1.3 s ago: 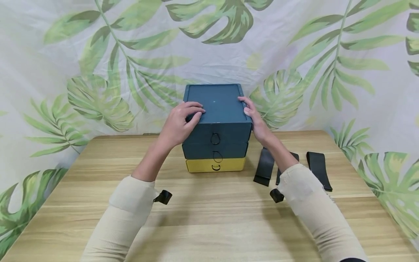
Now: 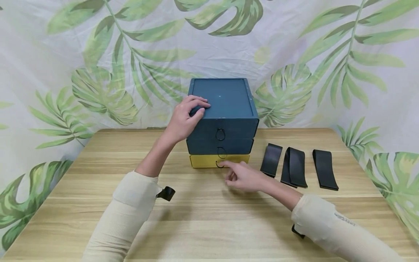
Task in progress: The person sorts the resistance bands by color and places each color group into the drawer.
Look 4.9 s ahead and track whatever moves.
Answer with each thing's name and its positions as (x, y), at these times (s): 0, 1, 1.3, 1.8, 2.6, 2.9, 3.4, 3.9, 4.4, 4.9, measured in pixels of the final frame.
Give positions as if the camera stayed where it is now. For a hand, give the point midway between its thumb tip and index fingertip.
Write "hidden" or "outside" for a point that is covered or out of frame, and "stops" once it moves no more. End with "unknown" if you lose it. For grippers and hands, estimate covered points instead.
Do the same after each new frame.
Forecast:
yellow drawer: (219, 161) (219, 168) (219, 173) (220, 177) stops
black resistance band: (271, 159) (271, 159) (271, 159) (271, 159) (271, 159) (271, 159) (271, 159) (270, 163) (271, 164) (270, 150)
right hand: (214, 172) (210, 179) (211, 191) (213, 199) (258, 158) (269, 142) (267, 144) (266, 145) (265, 147) (270, 134)

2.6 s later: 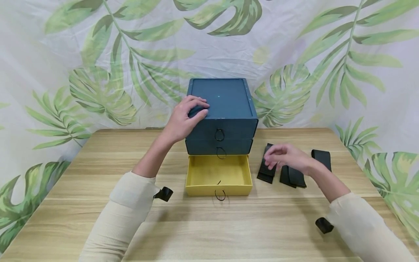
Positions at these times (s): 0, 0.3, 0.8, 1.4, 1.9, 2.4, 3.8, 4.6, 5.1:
black resistance band: (268, 166) (268, 166) (268, 166) (269, 163) (270, 164) (271, 150) (199, 165) (219, 175) (220, 176)
right hand: (257, 158) (268, 142) (266, 145) (265, 145) (264, 147) (269, 134) (193, 154) (219, 169) (225, 169)

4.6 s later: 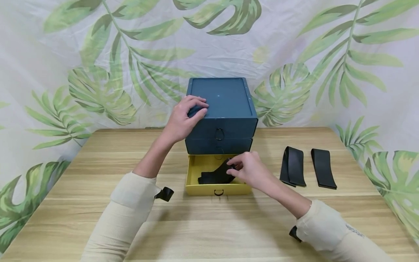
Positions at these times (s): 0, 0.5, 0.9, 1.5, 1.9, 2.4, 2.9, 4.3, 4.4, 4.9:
black resistance band: (293, 166) (293, 166) (293, 166) (293, 166) (293, 166) (291, 167) (287, 162) (265, 155) (259, 155) (229, 160)
right hand: (219, 168) (225, 168) (225, 173) (271, 143) (284, 147) (282, 147) (279, 144) (260, 136) (256, 136) (226, 145)

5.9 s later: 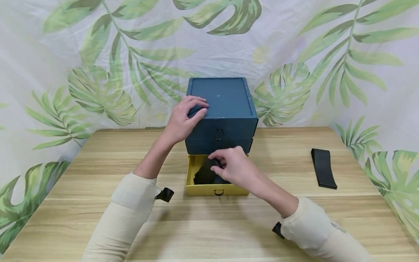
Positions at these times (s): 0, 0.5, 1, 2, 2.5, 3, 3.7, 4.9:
black resistance band: (208, 173) (218, 175) stops
black resistance band: (323, 168) (323, 168) (323, 168) (323, 168) (323, 170) (312, 158) (286, 145) (273, 137)
right hand: (203, 163) (223, 169) (230, 165) (306, 146) (308, 149) (300, 141) (290, 132) (273, 123)

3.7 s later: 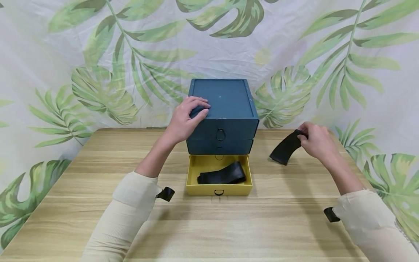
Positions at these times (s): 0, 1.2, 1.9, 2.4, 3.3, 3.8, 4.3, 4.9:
black resistance band: (287, 148) (274, 141) (234, 152) (208, 166) (207, 174) (217, 175) stops
right hand: (290, 134) (274, 125) (229, 140) (200, 152) (197, 161) (223, 170) (216, 189) (211, 196)

